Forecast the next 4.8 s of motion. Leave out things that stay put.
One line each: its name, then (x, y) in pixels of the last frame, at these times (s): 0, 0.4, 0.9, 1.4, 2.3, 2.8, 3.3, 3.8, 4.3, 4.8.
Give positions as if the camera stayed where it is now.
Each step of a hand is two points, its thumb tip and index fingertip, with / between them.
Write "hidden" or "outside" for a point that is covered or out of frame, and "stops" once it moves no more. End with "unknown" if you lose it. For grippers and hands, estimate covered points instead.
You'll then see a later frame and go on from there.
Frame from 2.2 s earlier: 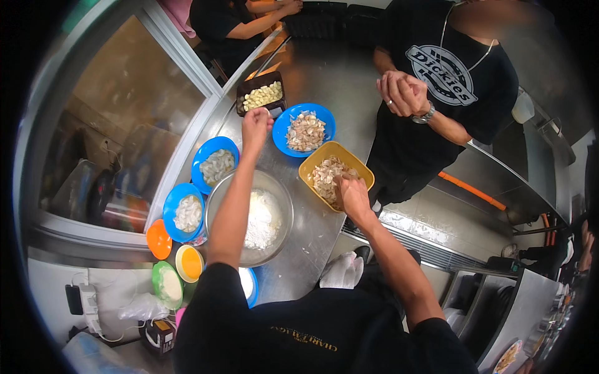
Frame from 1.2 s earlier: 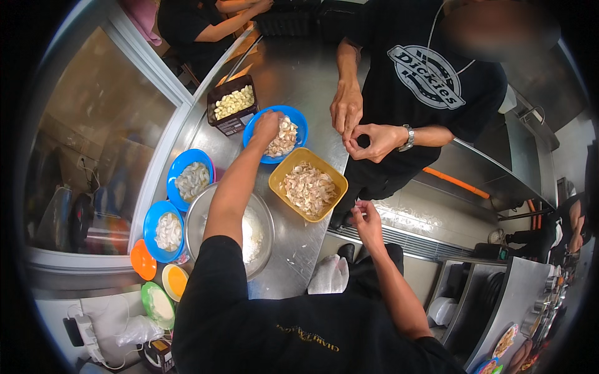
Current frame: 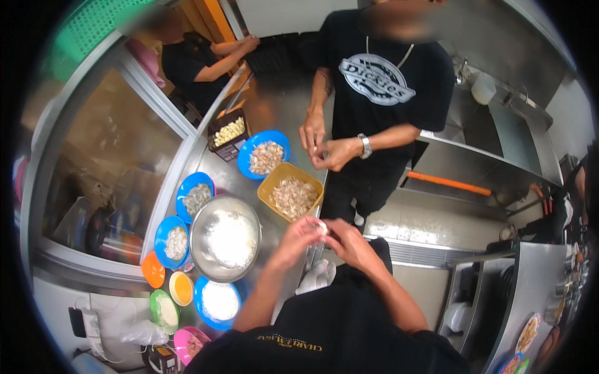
garlic clove: (322, 228) (341, 240) (343, 243) (384, 254) (393, 293) (361, 228) (376, 255) (376, 270) (384, 264) (365, 244)
left hand: (320, 229)/(321, 223) (339, 239)/(339, 237) (342, 241)/(341, 242) (379, 248)/(377, 251) (391, 284)/(390, 287) (357, 226)/(359, 229) (373, 255)/(374, 256) (373, 270)/(373, 272) (382, 267)/(380, 268) (323, 225)/(326, 226)
right hand: (324, 239)/(325, 224) (342, 244)/(338, 241) (349, 248)/(344, 248) (389, 256)/(380, 255) (405, 302)/(396, 296) (434, 324)/(423, 319) (402, 307)/(400, 302) (385, 272)/(380, 266) (383, 266)/(382, 266) (367, 243)/(368, 242)

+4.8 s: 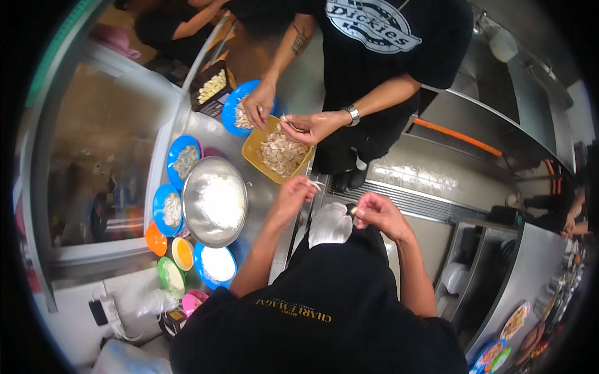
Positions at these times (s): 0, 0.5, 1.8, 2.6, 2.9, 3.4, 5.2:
garlic clove: (354, 210) (331, 173) (322, 196) (321, 180) (318, 180) (312, 183) (300, 190)
left hand: (310, 186)/(313, 186) (275, 156)/(275, 152) (316, 186)/(317, 186) (279, 158)/(282, 155) (280, 162)/(279, 156) (305, 187)/(304, 182) (290, 185)/(289, 184)
right hand: (356, 210)/(358, 208) (334, 173)/(329, 170) (321, 197)/(326, 189) (325, 181)/(317, 177) (324, 179)/(317, 177) (314, 185)/(313, 183) (305, 188)/(307, 185)

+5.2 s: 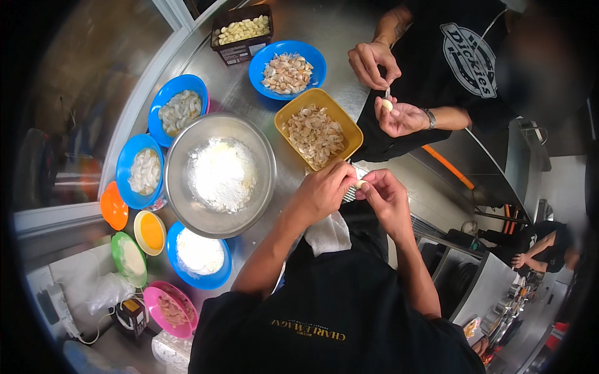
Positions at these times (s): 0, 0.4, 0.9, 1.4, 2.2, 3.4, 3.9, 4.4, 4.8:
garlic clove: (360, 185) (279, 110) hidden hidden hidden hidden hidden hidden hidden
garlic clove: hidden hidden hidden hidden hidden (390, 208) (403, 224) (407, 228) (411, 221)
left hand: (354, 178)/(350, 175) (332, 184)/(327, 180) (325, 189)/(322, 187) (276, 58)/(278, 55) (283, 58)/(285, 56) (386, 203)/(382, 198) (405, 231)/(399, 227) (411, 234)/(404, 231) (413, 221)/(407, 223)
right hand: (364, 184)/(364, 181) (287, 104)/(283, 107) (304, 76)/(293, 78) (383, 204)/(372, 200) (383, 209)/(373, 205) (387, 213)/(380, 219) (397, 225)/(395, 220) (403, 227)/(398, 228) (412, 222)/(405, 220)

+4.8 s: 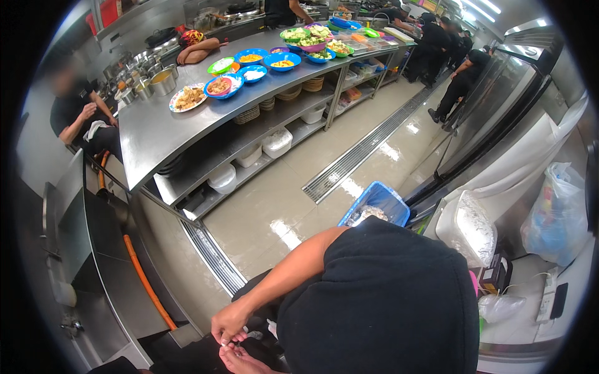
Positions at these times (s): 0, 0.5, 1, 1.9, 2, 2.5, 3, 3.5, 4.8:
garlic clove: (226, 345) (238, 355) (246, 368) outside outside outside hidden hidden outside
left hand: (225, 349)/(229, 342) (237, 356)/(237, 353) outside outside outside outside outside outside outside
right hand: (225, 345)/(229, 344) (234, 355)/(238, 353) (248, 368)/(253, 365) outside outside outside outside outside outside

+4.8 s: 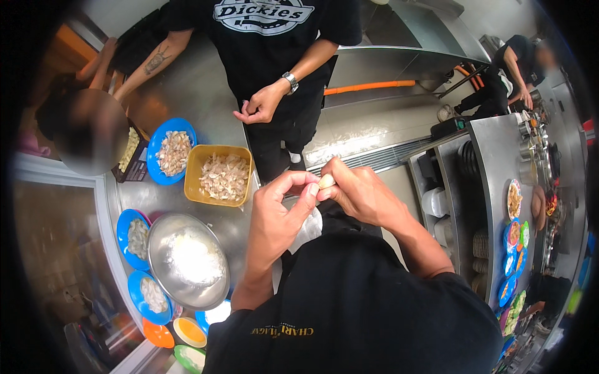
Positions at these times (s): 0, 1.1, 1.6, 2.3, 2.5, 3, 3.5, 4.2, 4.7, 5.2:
garlic clove: (326, 181) (313, 175) (303, 189) (296, 181) (296, 183) (294, 181) (291, 181) (291, 182) (292, 181) (295, 176)
left hand: (315, 187)/(315, 181) (270, 177)/(272, 177) (203, 186)/(201, 186) (292, 189)/(291, 176) (293, 187)/(292, 176) (290, 185)/(288, 177) (287, 184)/(288, 178) (287, 183)/(287, 178) (287, 181)/(288, 176) (285, 178)/(283, 177)
right hand: (319, 194)/(331, 178) (327, 173)/(306, 173) (308, 188)/(298, 185) (300, 187)/(296, 178) (301, 190)/(296, 177) (301, 189)/(296, 173) (300, 190)/(292, 175) (298, 192)/(292, 175) (301, 187)/(292, 171) (297, 180)/(291, 173)

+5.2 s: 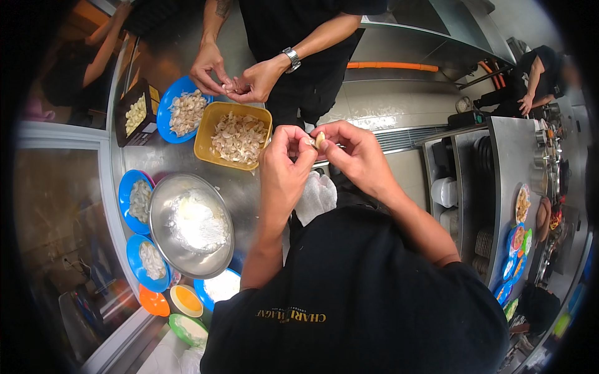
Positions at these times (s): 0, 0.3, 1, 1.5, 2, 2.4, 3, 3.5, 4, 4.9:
garlic clove: (320, 139) (323, 130) (314, 128) (310, 136) (315, 137) (326, 123) (321, 124) (311, 131) stops
left hand: (308, 140)/(306, 140) (283, 133)/(285, 133) (304, 139)/(304, 132) (302, 137)/(305, 138) (309, 141)/(311, 142) (286, 138)/(289, 137) (241, 135)/(236, 126) (290, 125)/(291, 126) (242, 136)/(236, 128) (304, 140)/(302, 140)
right hand: (322, 143)/(316, 136) (328, 130)/(318, 123) (321, 133)/(313, 124) (316, 142)/(309, 136) (321, 135)/(310, 136) (329, 121)/(321, 119) (325, 121)/(322, 120) (318, 127)/(315, 126) stops

